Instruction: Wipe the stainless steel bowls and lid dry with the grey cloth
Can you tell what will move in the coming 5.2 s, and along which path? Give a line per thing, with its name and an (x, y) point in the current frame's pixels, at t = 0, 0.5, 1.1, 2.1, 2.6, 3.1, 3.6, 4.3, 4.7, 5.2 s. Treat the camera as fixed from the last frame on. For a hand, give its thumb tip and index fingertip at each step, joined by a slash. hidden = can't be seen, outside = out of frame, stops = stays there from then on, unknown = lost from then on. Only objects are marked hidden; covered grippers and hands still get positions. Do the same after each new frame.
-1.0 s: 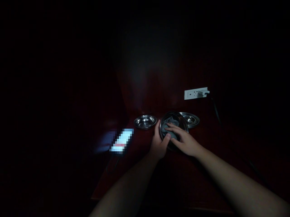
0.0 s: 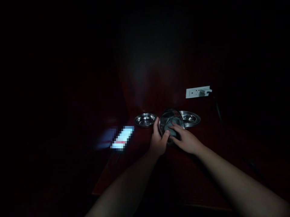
stainless steel bowl: (172, 127) (171, 126) (172, 126) (171, 124) (177, 133) (170, 128) (173, 128) (177, 134) (173, 127) (172, 125)
grey cloth: (173, 127) (172, 127) (171, 127) (172, 135) (175, 129) (177, 137) (173, 139) (177, 129) (175, 132) (174, 138)
left hand: (168, 130)/(158, 118) (169, 131)/(158, 118) (170, 132)/(158, 118) (169, 131)/(158, 118) (174, 136)/(164, 121) (169, 132)/(158, 121) (166, 131)/(159, 121) (172, 134)/(165, 121) (169, 131)/(160, 120) (166, 129)/(158, 119)
right hand: (171, 137)/(168, 127) (171, 137)/(169, 124) (170, 136)/(169, 123) (172, 140)/(165, 134) (176, 134)/(172, 124) (177, 140)/(172, 137) (168, 140)/(169, 143) (179, 133)/(171, 124) (177, 137)/(172, 133) (172, 140)/(168, 140)

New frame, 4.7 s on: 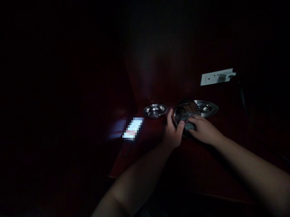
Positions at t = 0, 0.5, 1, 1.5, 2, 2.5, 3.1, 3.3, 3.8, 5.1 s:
grey cloth: (188, 123) (188, 129) (186, 122) (187, 118) (187, 118) (186, 119) (185, 119) (185, 119) (185, 121) (188, 129)
left hand: (183, 121)/(172, 110) (180, 120)/(169, 109) (181, 120)/(175, 110) (183, 121)/(173, 110) (181, 121)/(169, 109) (181, 120)/(168, 108) (176, 121)/(168, 108) (177, 122)/(168, 109) (177, 120)/(167, 109) (179, 120)/(169, 109)
right hand: (190, 128)/(185, 124) (185, 131)/(181, 131) (185, 129)/(177, 120) (188, 125)/(183, 115) (186, 127)/(184, 119) (183, 128)/(183, 118) (186, 128)/(181, 121) (188, 128)/(182, 123) (190, 129)/(184, 127) (184, 132)/(181, 133)

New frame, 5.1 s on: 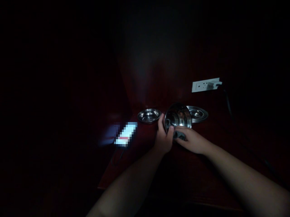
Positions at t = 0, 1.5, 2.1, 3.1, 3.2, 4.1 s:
grey cloth: (180, 135) (179, 134) (178, 138) (179, 120) (178, 121) (179, 132)
right hand: (176, 138)/(173, 139) (175, 137)/(171, 138) (176, 133)/(170, 135) (186, 130)/(179, 117) (186, 131)/(178, 120) (176, 135)/(176, 133)

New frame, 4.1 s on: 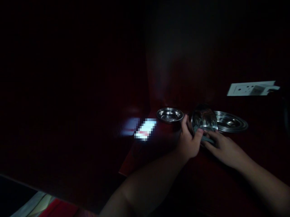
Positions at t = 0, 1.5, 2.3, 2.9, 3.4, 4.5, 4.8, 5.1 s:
stainless steel bowl: (203, 125) (201, 121) (209, 126) (216, 132) (212, 128) (213, 130) (218, 132) (218, 132)
grey cloth: (207, 137) (206, 136) (223, 125) (231, 123) (208, 132) (209, 122) (210, 121) (208, 126)
left hand: (201, 129)/(186, 116) (196, 126)/(184, 115) (202, 129)/(190, 116) (207, 133)/(196, 118) (201, 130)/(190, 115) (203, 130)/(193, 116) (204, 130)/(197, 117) (204, 130)/(199, 118)
right hand: (203, 140)/(202, 138) (202, 140)/(196, 141) (232, 123)/(226, 121) (238, 122)/(231, 114) (212, 135)/(201, 130) (210, 132)/(206, 123) (214, 132)/(206, 121) (211, 135)/(200, 126)

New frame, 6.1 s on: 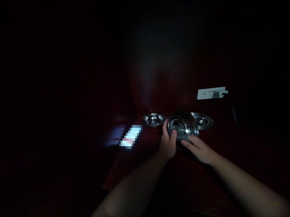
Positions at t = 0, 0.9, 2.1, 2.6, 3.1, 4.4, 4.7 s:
stainless steel bowl: (183, 130) (183, 129) (181, 131) (179, 131) (179, 131) (191, 139) (188, 138)
grey cloth: (180, 134) (184, 139) (184, 141) (184, 142) (181, 141) (185, 138) (186, 131)
left hand: (174, 129)/(168, 119) (174, 130)/(168, 119) (173, 131)/(167, 123) (171, 130)/(166, 122) (170, 130)/(165, 122) (175, 131)/(177, 126) (175, 131)/(174, 125)
right hand: (181, 141)/(176, 143) (180, 142)/(179, 144) (181, 143)/(178, 144) (188, 147)/(177, 145) (188, 147)/(179, 145) (188, 144)/(176, 131) (191, 141)/(180, 130)

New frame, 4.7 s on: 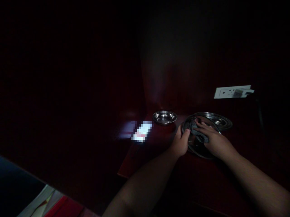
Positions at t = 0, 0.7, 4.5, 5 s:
stainless steel bowl: (202, 137) (195, 132) (196, 139) (198, 134)
grey cloth: (199, 130) (201, 142) hidden hidden
left hand: (188, 129)/(187, 123) (183, 127)/(180, 120) (181, 133)/(180, 132) (183, 133)/(183, 132)
right hand: (205, 141)/(193, 129) (203, 145)/(197, 146) unknown

